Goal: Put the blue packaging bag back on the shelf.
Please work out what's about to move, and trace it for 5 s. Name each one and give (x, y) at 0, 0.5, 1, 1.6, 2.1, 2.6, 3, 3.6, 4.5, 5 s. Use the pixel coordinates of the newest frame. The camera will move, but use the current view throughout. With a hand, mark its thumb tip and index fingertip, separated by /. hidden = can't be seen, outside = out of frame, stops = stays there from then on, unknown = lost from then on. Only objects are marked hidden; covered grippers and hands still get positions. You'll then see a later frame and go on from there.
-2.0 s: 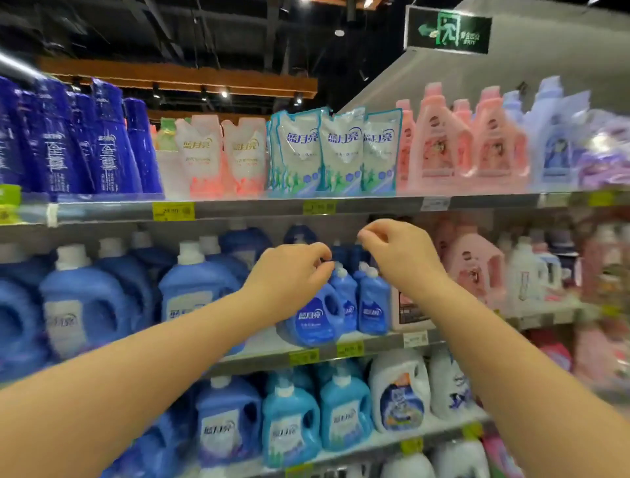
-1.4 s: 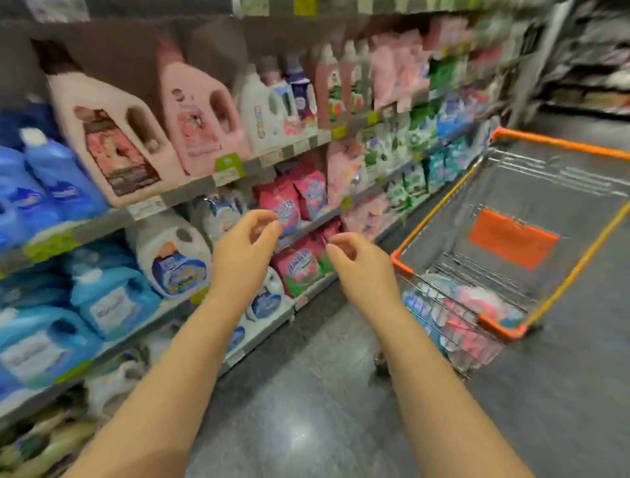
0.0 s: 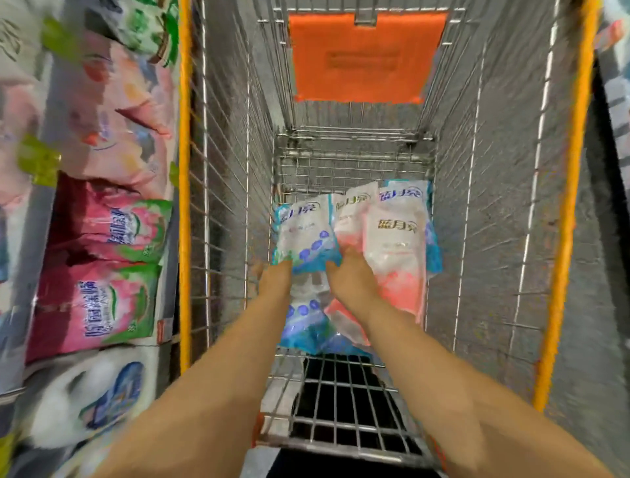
blue and white detergent pouch: (307, 234) (302, 235) (315, 250) hidden hidden hidden hidden hidden hidden hidden
left hand: (288, 263)/(288, 267) (290, 269)/(288, 271) (307, 229)/(299, 227) unknown
right hand: (333, 266)/(335, 256) (325, 254)/(340, 246) (349, 230)/(316, 244) unknown

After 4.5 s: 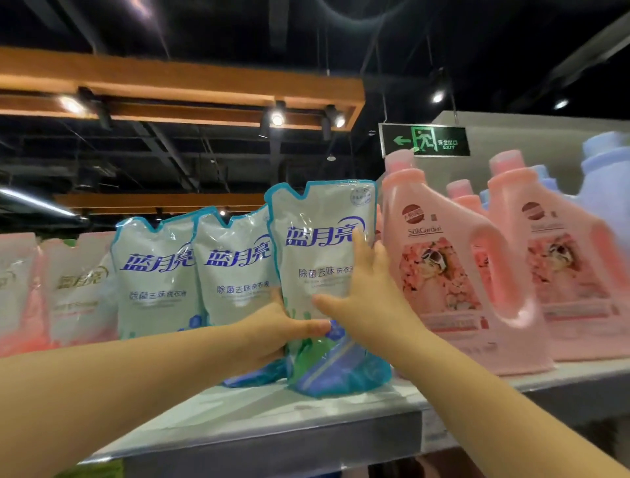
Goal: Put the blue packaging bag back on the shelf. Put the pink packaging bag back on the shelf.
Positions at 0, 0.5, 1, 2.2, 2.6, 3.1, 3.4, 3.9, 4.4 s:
blue and white detergent pouch: (327, 286) (332, 285) (273, 259) stops
left hand: (335, 335)/(328, 305) (338, 325)/(312, 323) (328, 297)/(283, 255) unknown
right hand: (311, 294)/(347, 221) (328, 340)/(349, 257) (345, 314)/(349, 280) unknown

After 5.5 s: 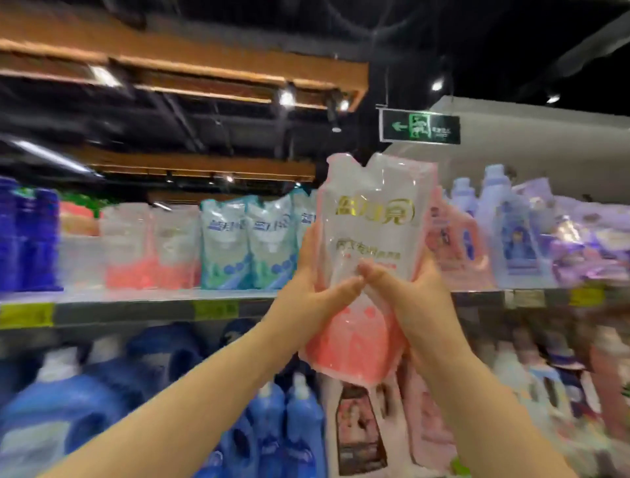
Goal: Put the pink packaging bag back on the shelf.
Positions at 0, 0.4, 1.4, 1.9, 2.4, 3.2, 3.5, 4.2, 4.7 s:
pink and white detergent pouch: (366, 266) (188, 214) (116, 252) (117, 253) (115, 251) (97, 245) (97, 245) hidden hidden
left hand: (377, 274)/(319, 208) (191, 226)/(171, 184) (114, 260)/(94, 225) (112, 260)/(95, 231) (110, 273)/(91, 240) (93, 251)/(103, 237) (141, 232)/(151, 231) unknown
right hand: (354, 266)/(382, 235) (175, 217)/(202, 195) (117, 257)/(134, 243) (113, 255)/(132, 250) (110, 267)/(124, 260) (98, 253)/(130, 241) (121, 250)/(143, 233) unknown

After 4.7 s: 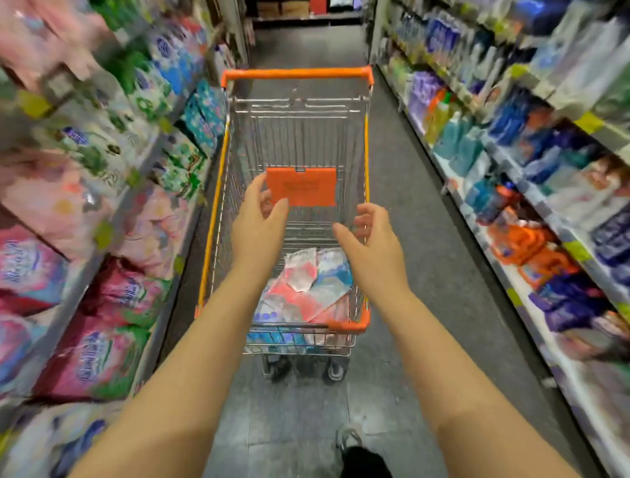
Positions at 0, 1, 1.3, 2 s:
pink and white detergent pouch: (299, 271) (302, 272) (304, 261) (274, 78)
left hand: (282, 199)/(266, 171) (302, 257)/(289, 266) (303, 246)/(292, 244) (275, 83)/(229, 27)
right hand: (333, 224)/(353, 204) (308, 256)/(323, 259) (304, 240)/(316, 252) (275, 77)/(300, 77)

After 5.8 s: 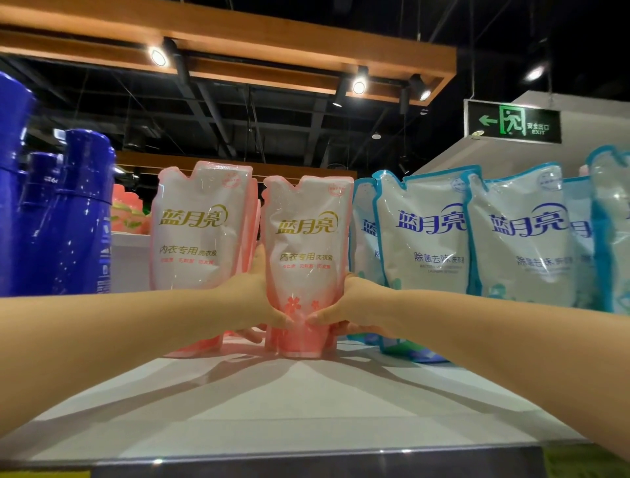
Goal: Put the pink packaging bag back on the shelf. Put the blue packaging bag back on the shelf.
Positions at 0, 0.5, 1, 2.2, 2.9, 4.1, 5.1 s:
pink and white detergent pouch: (305, 266) (300, 264) (284, 250) hidden hidden hidden hidden
left hand: (291, 321)/(257, 243) (292, 318)/(258, 246) (288, 303)/(256, 236) unknown
right hand: (305, 319)/(323, 301) (296, 327)/(313, 296) (310, 300)/(330, 281) unknown

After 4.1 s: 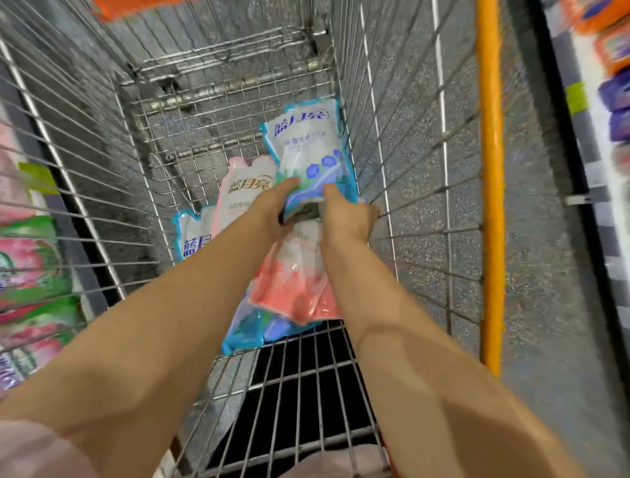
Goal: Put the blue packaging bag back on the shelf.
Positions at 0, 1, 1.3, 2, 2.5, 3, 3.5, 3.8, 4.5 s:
blue and white detergent pouch: (311, 158) (266, 116) outside hidden hidden hidden hidden hidden hidden
left hand: (300, 186)/(306, 193) (254, 111)/(260, 91) unknown
right hand: (326, 187)/(351, 206) (263, 147)/(290, 152) outside unknown

